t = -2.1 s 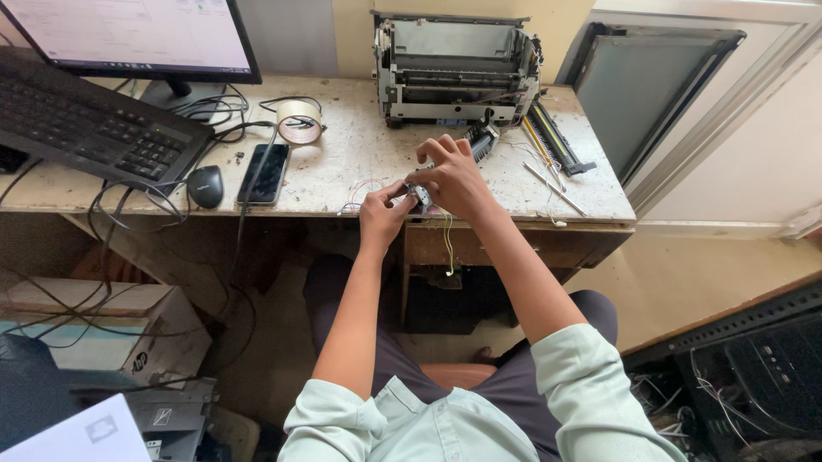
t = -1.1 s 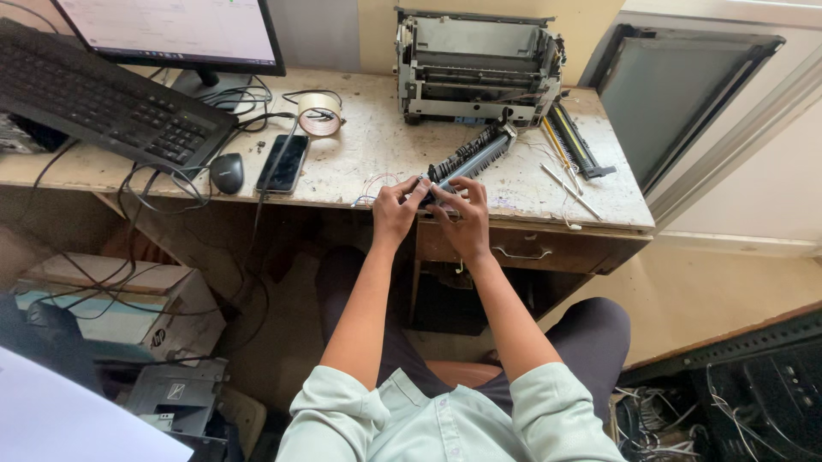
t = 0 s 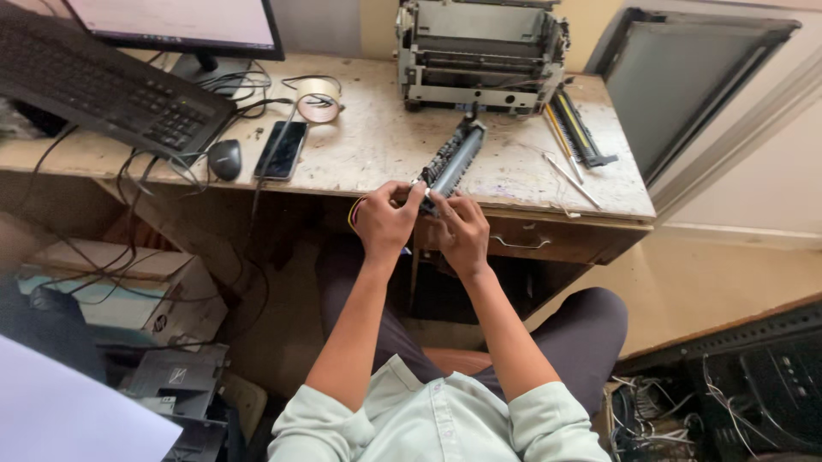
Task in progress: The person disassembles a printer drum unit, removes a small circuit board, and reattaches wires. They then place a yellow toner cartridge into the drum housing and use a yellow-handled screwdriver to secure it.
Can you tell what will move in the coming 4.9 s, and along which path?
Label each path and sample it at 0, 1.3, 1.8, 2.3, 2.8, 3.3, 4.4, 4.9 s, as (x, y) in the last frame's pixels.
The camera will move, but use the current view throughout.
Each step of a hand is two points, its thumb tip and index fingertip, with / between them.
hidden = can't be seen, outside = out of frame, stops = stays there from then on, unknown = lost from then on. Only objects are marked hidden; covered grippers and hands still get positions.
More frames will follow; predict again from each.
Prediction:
black printer roller assembly with wires: (450, 164) (467, 169) (467, 164) (428, 121) (436, 147) (436, 151) (424, 148) (424, 146)
thin silver screwdriver: (572, 181) (572, 181) (568, 178) (561, 176) (565, 166) (529, 190) (516, 190) (505, 182)
left hand: (418, 188)/(409, 192) (493, 231)/(478, 184) (495, 198)/(505, 185) (494, 149)/(508, 135) (483, 159)/(497, 151) (490, 168)/(495, 160) (488, 160)/(487, 152) (476, 157)/(477, 146)
right hand: (439, 217)/(430, 192) (484, 222)/(488, 186) (571, 178)/(581, 167) (563, 180)/(565, 177) (571, 168)/(571, 166) (512, 186)/(520, 189) (499, 184)/(495, 181) (492, 182)/(494, 180)

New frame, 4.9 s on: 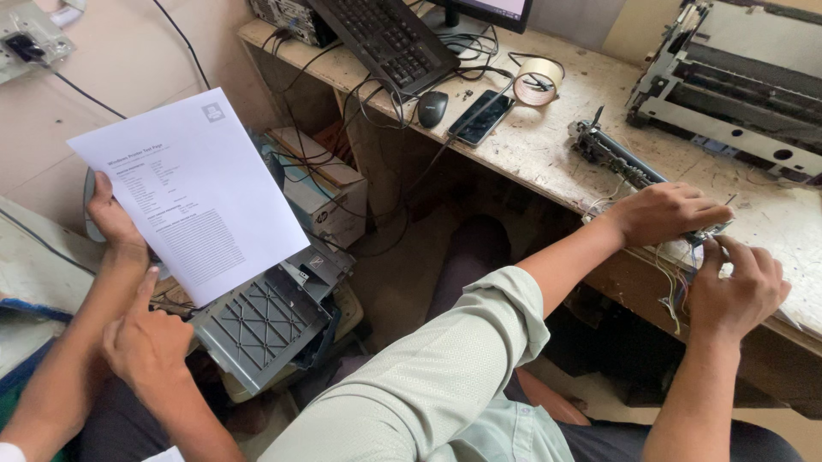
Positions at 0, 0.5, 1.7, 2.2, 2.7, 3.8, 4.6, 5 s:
black printer roller assembly with wires: (645, 180) (655, 188) (667, 190) stops
thin silver screwdriver: (730, 266) (779, 294) (816, 306) (799, 303) (792, 307) (820, 295) outside (811, 293)
left hand: (707, 220)/(718, 208) (729, 241)/(725, 236) (725, 242)/(740, 233) (729, 238)/(737, 232) (729, 235)/(734, 230) (720, 238)/(731, 233) (709, 264)/(763, 215) (727, 231)/(767, 222)
right hand: (710, 258)/(713, 256) (728, 266)/(737, 265) (740, 258)/(746, 258) (727, 262)/(739, 261) (732, 265)/(738, 267) (735, 260)/(743, 264) (749, 250)/(759, 251) (741, 258)/(749, 258)

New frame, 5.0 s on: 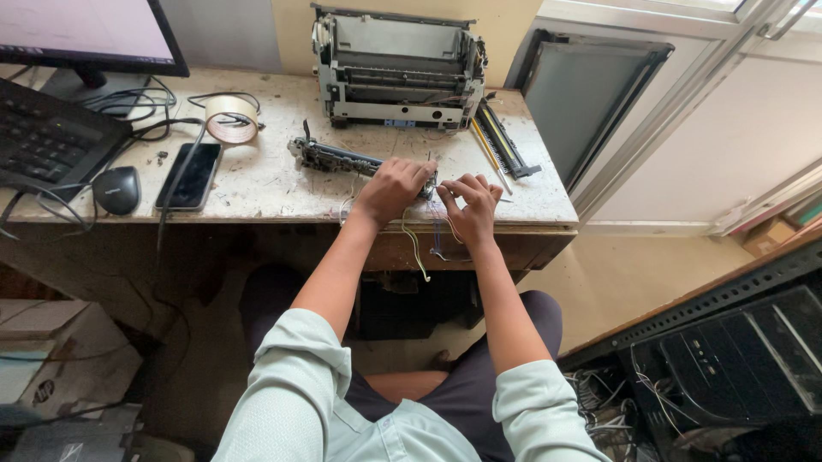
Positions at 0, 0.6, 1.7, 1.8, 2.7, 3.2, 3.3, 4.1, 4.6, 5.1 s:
black printer roller assembly with wires: (363, 166) (361, 167) (364, 167) (363, 166) (362, 167) (361, 166) (362, 169) (361, 170) (356, 150) (312, 137)
thin silver screwdriver: (473, 194) (474, 196) (473, 196) (472, 195) (472, 195) (472, 198) (472, 201) (503, 199) (492, 195) (493, 200)
left hand: (418, 175)/(433, 158) (423, 179)/(427, 171) (423, 179)/(427, 173) (424, 180)/(428, 173) (422, 179)/(423, 174) (423, 180)/(425, 175) (423, 181)/(424, 176) (424, 179)/(425, 174) (424, 160)/(398, 129) (312, 143)/(256, 84)
right hand: (436, 188)/(440, 186) (437, 189)/(440, 187) (434, 187)/(439, 186) (433, 188)/(439, 186) (435, 193)/(439, 191) (434, 195)/(439, 195) (434, 195)/(439, 195) (474, 189)/(471, 184) (464, 193)/(468, 170) (379, 220)/(399, 157)

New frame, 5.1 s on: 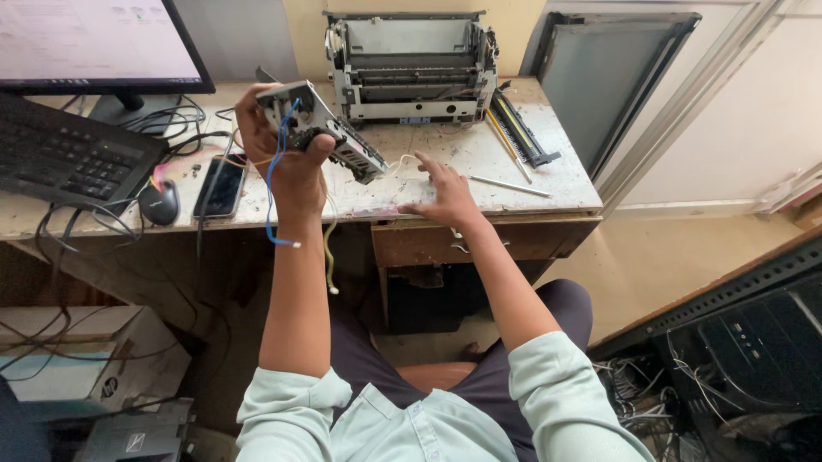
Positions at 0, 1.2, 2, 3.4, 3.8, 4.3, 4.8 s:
black printer roller assembly with wires: (329, 135) (395, 169) (400, 176) (394, 172) stops
left hand: (329, 141)/(274, 88) (327, 181)/(321, 146) (341, 138)/(332, 130) (343, 190)/(338, 157) stops
right hand: (400, 213)/(416, 150) (457, 189)/(468, 157) (484, 161)/(483, 160) (471, 181)/(474, 168) stops

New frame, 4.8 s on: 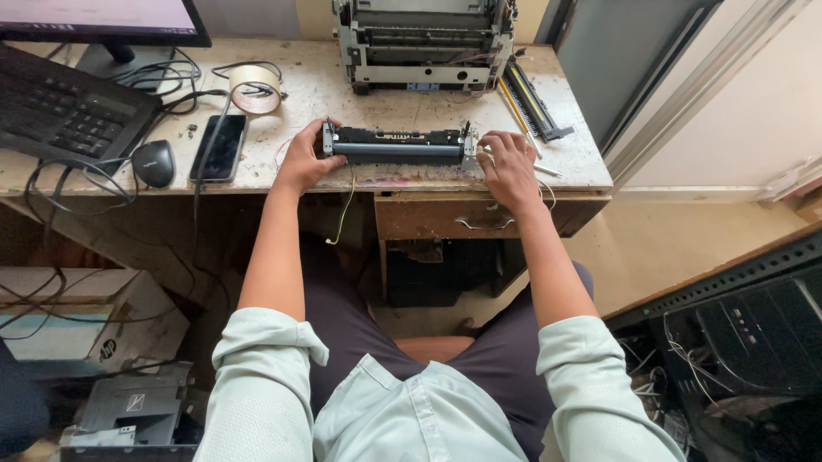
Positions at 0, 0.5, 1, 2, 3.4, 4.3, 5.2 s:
left hand: (346, 164)/(341, 130) (347, 164)/(342, 132) (347, 164)/(342, 132) (344, 164)/(340, 132) (327, 156)/(328, 120) (321, 152)/(334, 124) (320, 152)/(329, 124)

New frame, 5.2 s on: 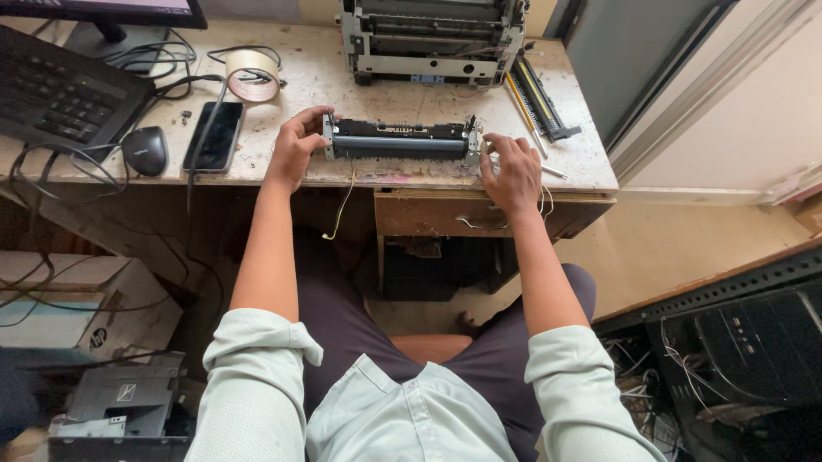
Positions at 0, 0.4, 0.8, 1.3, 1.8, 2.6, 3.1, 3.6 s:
left hand: (321, 139)/(332, 109) (321, 138)/(331, 108) (310, 138)/(317, 100) (311, 139)/(321, 104) (333, 143)/(345, 108) (313, 137)/(323, 106) stops
right hand: (484, 153)/(487, 136) (486, 155)/(489, 134) (487, 151)/(491, 130) (491, 149)/(493, 134) (496, 160)/(499, 144) (495, 153)/(495, 138) (488, 144)/(477, 155) (755, 433)/(652, 395)

